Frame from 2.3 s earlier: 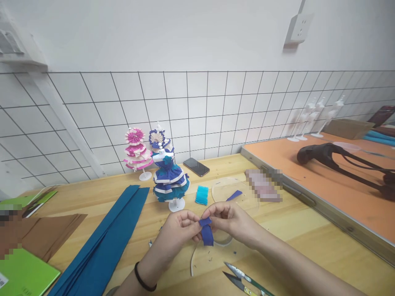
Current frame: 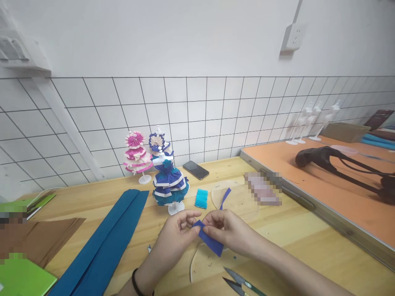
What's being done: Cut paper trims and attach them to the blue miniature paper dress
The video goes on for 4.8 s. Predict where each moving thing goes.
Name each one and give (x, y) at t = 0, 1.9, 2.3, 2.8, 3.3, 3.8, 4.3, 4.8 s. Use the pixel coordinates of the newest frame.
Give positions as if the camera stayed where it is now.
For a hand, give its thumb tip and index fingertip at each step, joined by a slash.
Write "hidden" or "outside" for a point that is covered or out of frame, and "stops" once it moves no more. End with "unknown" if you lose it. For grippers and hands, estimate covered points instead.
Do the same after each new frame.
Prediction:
long dark blue paper strip: (213, 238) (224, 217) (226, 219) (225, 220) (226, 220) (214, 231) stops
small dark blue paper piece: hidden hidden hidden hidden hidden (205, 229) (199, 224) (198, 226)
metal thread snips: (243, 286) (252, 285) (234, 267) (230, 260) (229, 258) (235, 259) outside (210, 208)
left hand: (203, 226)/(203, 214) (209, 234)/(207, 231) (211, 235)/(207, 226) (216, 234)/(208, 224) (217, 234)/(209, 225) (211, 229)/(205, 217) (204, 223)/(199, 210) (209, 227)/(199, 204)
right hand: (201, 230)/(204, 235) (248, 273)/(239, 282) (226, 250)/(222, 261) (222, 238)/(224, 256) (222, 236)/(224, 256) (229, 234)/(219, 247) outside (199, 222)/(204, 219)

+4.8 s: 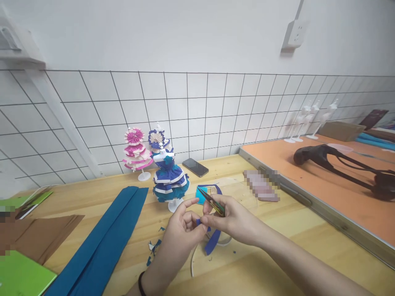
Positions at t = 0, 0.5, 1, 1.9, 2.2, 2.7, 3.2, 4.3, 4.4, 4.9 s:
small dark blue paper piece: (199, 222) (200, 220) (199, 223) (201, 219) (199, 217) (201, 220) (201, 221) (192, 212) stops
metal thread snips: (213, 203) (211, 200) (210, 205) (212, 202) (214, 196) (212, 202) (211, 203) (203, 214) stops
left hand: (211, 223)/(200, 201) (205, 221)/(198, 201) (206, 223)/(199, 201) (209, 222)/(209, 224) (205, 219)/(205, 224) (210, 221)/(209, 227) (209, 224)/(208, 228) (197, 212)/(198, 217) stops
right hand: (201, 217)/(206, 215) (203, 213)/(204, 212) (202, 220)/(203, 217) (205, 215)/(206, 214) (205, 207)/(206, 207) (204, 215)/(205, 212) (202, 215)/(204, 214) (206, 208)/(211, 229) stops

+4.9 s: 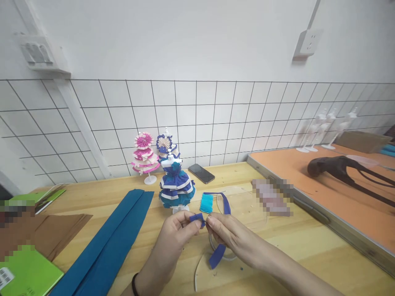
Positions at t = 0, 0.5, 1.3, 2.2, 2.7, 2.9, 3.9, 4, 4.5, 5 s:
left hand: (204, 221)/(205, 225) (204, 221)/(204, 225) (204, 224)/(205, 229) (204, 223)/(205, 228) (204, 222)/(202, 229) (203, 222)/(202, 229) (204, 224)/(203, 235) (205, 224)/(202, 235) (205, 226)/(204, 234) (205, 226)/(205, 232)

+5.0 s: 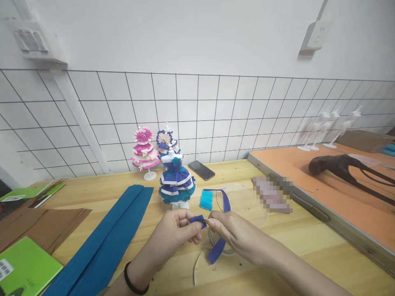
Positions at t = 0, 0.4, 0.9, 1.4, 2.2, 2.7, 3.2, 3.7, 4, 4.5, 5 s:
right hand: (209, 219)/(217, 237) (210, 220)/(216, 237) (209, 216)/(217, 236) (209, 214)/(212, 237) (208, 211)/(209, 239) (209, 211)/(210, 239) (208, 212)/(210, 238) (209, 211)/(209, 241) (209, 212)/(208, 240) (210, 213)/(205, 241) (213, 213)/(209, 238)

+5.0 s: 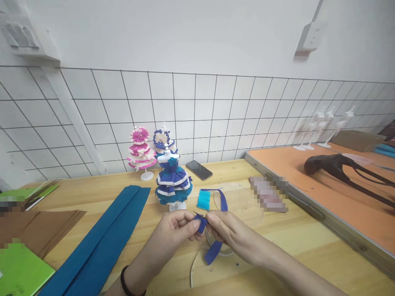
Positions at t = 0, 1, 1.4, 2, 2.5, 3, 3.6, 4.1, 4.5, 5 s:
left hand: (202, 219)/(205, 231) (204, 224)/(204, 236) (203, 222)/(206, 235) (205, 225)/(206, 238) (205, 227)/(205, 238) (203, 225)/(205, 236) (201, 222)/(202, 229) (203, 225)/(204, 234) (202, 223)/(203, 231) (201, 222)/(200, 229)
right hand: (209, 214)/(205, 239) (209, 213)/(215, 239) (209, 214)/(216, 240) (208, 214)/(216, 241) (209, 215)/(215, 244) (210, 216)/(212, 244) (210, 215)/(215, 240) stops

